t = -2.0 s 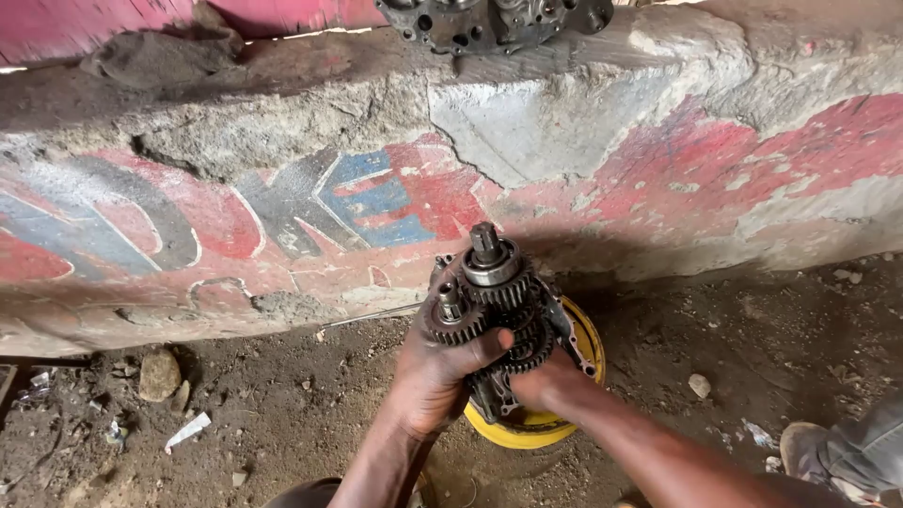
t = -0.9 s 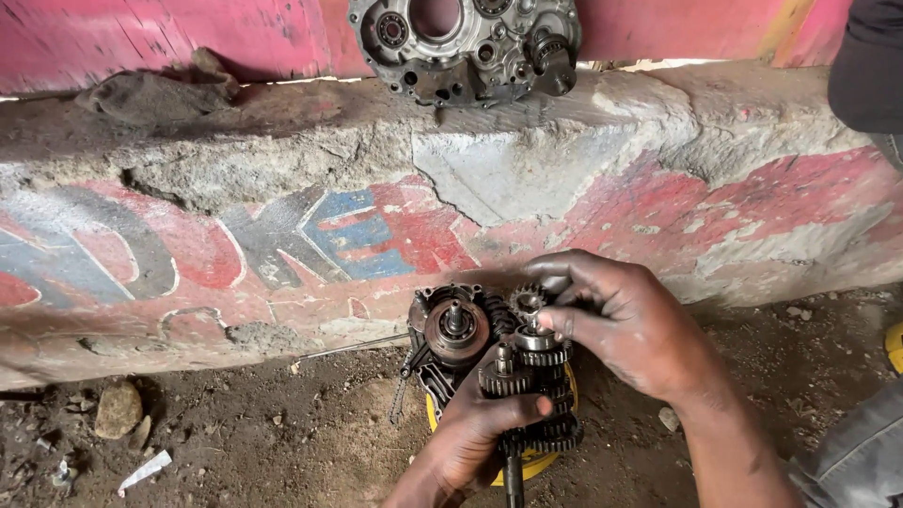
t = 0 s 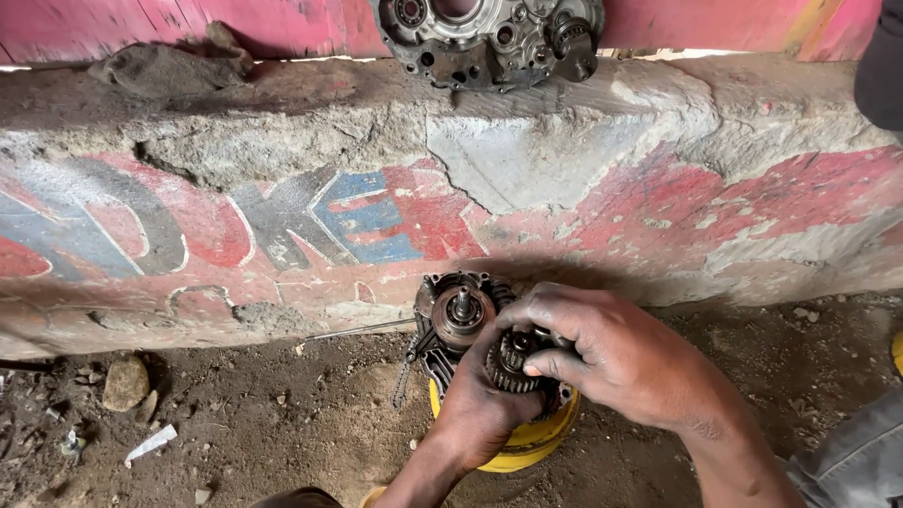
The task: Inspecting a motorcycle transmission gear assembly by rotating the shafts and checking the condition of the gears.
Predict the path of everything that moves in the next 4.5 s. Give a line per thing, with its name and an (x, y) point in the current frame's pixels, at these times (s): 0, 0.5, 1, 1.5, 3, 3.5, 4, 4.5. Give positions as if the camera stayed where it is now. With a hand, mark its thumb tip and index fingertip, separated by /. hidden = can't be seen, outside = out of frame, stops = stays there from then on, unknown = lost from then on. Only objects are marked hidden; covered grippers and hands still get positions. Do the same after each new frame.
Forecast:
long gear shaft: (514, 373) (513, 375) (513, 388) (495, 383) (544, 349) (515, 359) (491, 331) (427, 305)
gear shaft with bearing: (553, 381) (551, 385) (557, 404) (535, 354) (569, 346) (561, 345) (562, 340) (549, 334)
small gear: (519, 346) (518, 351) (516, 347) (479, 327) hidden hidden hidden hidden
left hand: (548, 394)/(537, 328) (549, 396)/(528, 312) (548, 400)/(537, 333) (460, 308)/(503, 299) (544, 313)/(545, 279) (506, 298)/(500, 278) (457, 267)/(465, 264) (377, 254)/(396, 246)
right hand: (523, 368)/(499, 322) (530, 362)/(505, 335) (540, 350)/(511, 324) (519, 302)/(512, 259) (614, 309)/(564, 296) (611, 313)/(583, 305) (620, 315)/(596, 307) (591, 290)/(558, 296)

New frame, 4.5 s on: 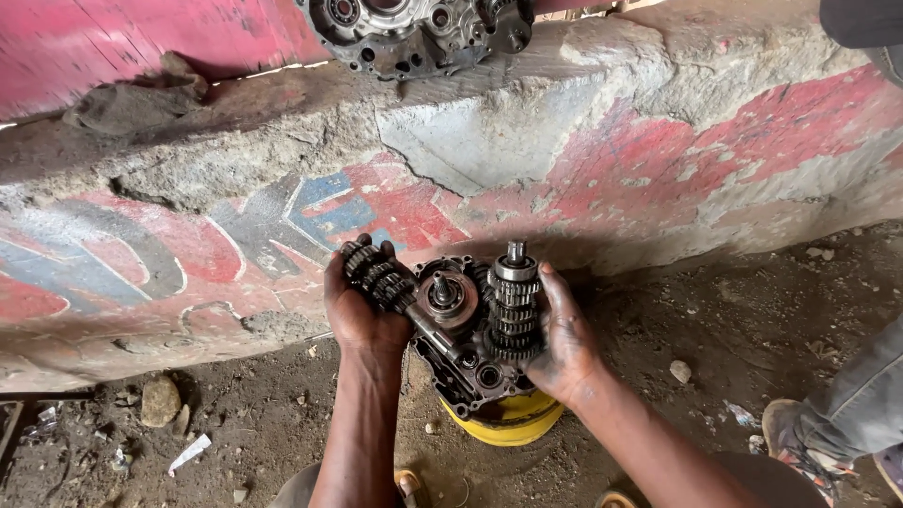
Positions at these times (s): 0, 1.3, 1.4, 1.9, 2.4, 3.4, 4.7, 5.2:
long gear shaft: (397, 294) (386, 303) (385, 303) (396, 306) (394, 307) (391, 309) (424, 321) (460, 317)
gear shaft with bearing: (514, 306) hidden hidden hidden (476, 375) hidden (446, 392) (446, 392)
left hand: (340, 251)/(359, 242) (327, 266)/(351, 253) (326, 265)/(353, 251) (344, 268)/(361, 257) (340, 269)/(357, 256) (337, 268)/(357, 257) (377, 268)/(400, 262) (408, 266)/(428, 253)
right hand: (540, 258)/(525, 268) (445, 337)/(470, 343) (452, 342)/(474, 343) (459, 362)/(479, 346) (469, 405)/(475, 348) (446, 399)/(465, 355) (448, 422)/(431, 365) (464, 357)/(470, 363)

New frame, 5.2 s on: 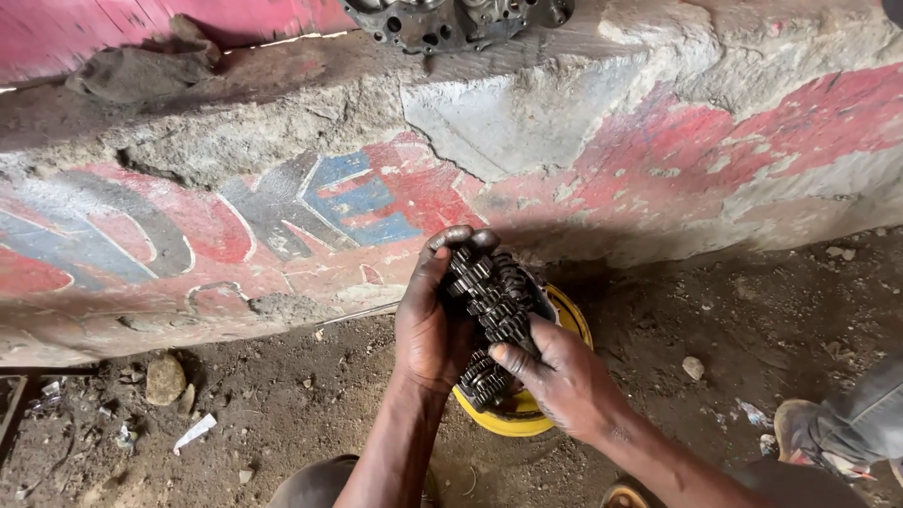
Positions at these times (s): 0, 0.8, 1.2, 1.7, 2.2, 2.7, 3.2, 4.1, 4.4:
long gear shaft: (494, 306) (498, 308) (490, 317) (483, 328) (511, 298) (525, 284) (521, 283) stops
left hand: (444, 250)/(466, 237) (467, 256)/(475, 225) (458, 262)/(466, 225) (435, 293)/(461, 230) (508, 338)/(508, 232) (511, 315)/(519, 244) (507, 306)/(508, 245) (504, 301)/(514, 254) (499, 291)/(507, 245)
right hand: (495, 348)/(498, 353) (498, 347)/(510, 353) (487, 356)/(487, 364) (495, 364)/(522, 357) (522, 348)/(548, 342) (527, 340)/(519, 342) (525, 336)/(540, 360) stops

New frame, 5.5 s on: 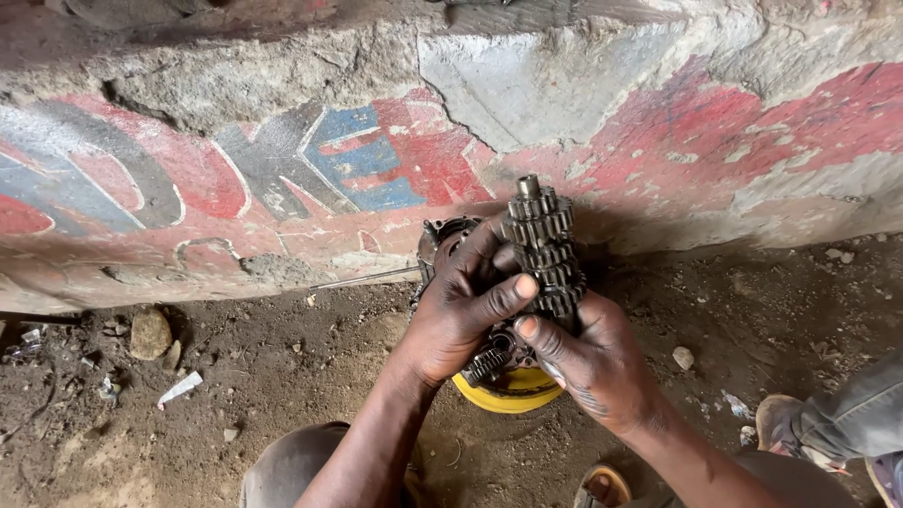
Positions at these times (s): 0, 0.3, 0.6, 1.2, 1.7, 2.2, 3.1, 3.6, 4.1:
left hand: (532, 286)/(545, 219) (523, 276)/(531, 207) (541, 288)/(552, 225) (516, 274)/(514, 205) (519, 270)/(512, 205) (525, 269)/(518, 205) (515, 256)/(503, 200) stops
right hand: (523, 325)/(539, 340) (519, 323)/(543, 348) (523, 322)/(540, 343) (506, 334)/(541, 362) (505, 330)/(536, 357) (505, 326)/(530, 351) (509, 318)/(530, 342) (508, 317)/(527, 342) (515, 309)/(515, 315)

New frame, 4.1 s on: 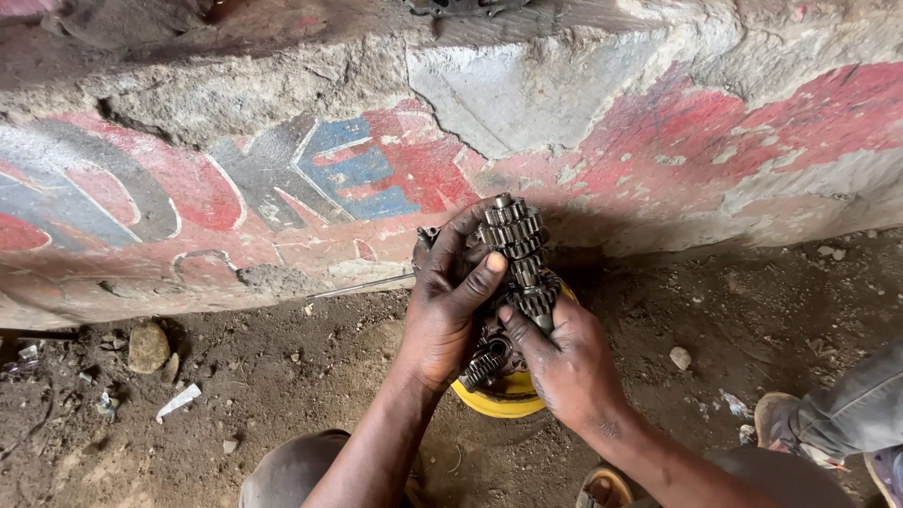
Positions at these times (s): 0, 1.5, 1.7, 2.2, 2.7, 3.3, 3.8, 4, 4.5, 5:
long gear shaft: (525, 268) (528, 260) (518, 261) (488, 282) (500, 279) (496, 272) (492, 270) (492, 266) (481, 272) (486, 272)
left hand: (501, 262)/(494, 207) (502, 259)/(483, 219) (484, 244)/(471, 213) (441, 237)/(454, 216) (455, 233)/(459, 204) (436, 225)/(443, 198) (412, 220)/(445, 203) (413, 225)/(451, 196) (364, 220)/(430, 193) (409, 224)/(451, 196)
right hand: (507, 312)/(508, 319) (522, 298)/(519, 307) (519, 299)/(520, 300) (519, 307)/(517, 307) (536, 283)/(519, 299) (556, 257)/(508, 252) (532, 285)/(514, 260) (532, 284)/(514, 266) (528, 287)/(509, 287) (531, 287)/(509, 282)

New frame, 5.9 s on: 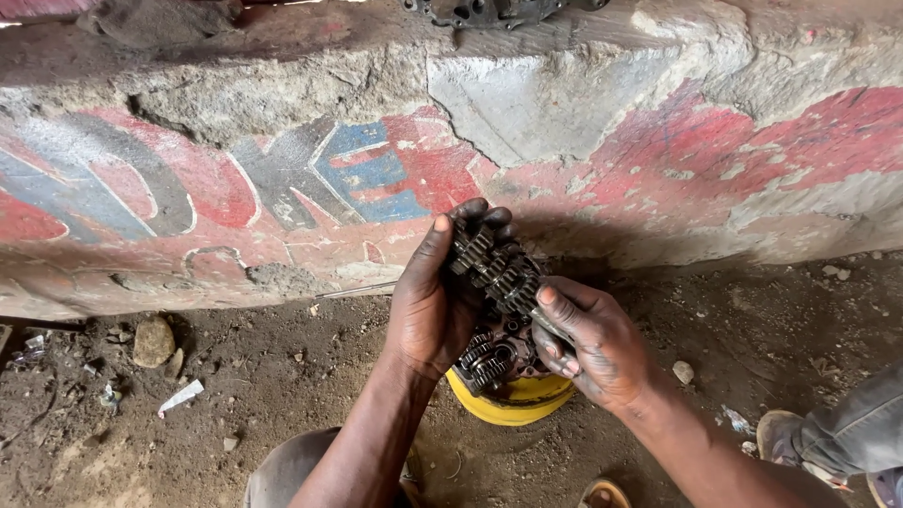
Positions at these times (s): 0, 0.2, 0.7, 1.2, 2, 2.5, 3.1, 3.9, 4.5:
long gear shaft: (502, 278) (502, 278) (502, 292) (507, 291) (543, 296) (523, 312) (544, 317) stops
left hand: (447, 226)/(483, 209) (450, 226)/(485, 211) (446, 222)/(480, 215) (462, 225)/(497, 218) (498, 253)/(535, 254) (487, 232)/(514, 236) (574, 309)/(528, 292) (560, 264)/(532, 282) (547, 249)/(508, 265)
right hand: (544, 296)/(523, 297) (546, 296)/(527, 306) (559, 265)/(531, 332) (620, 249)/(518, 287) (625, 221)/(604, 245) (528, 349)/(527, 324) (564, 342)/(580, 324) (555, 328)/(567, 311) (566, 313)/(579, 282)

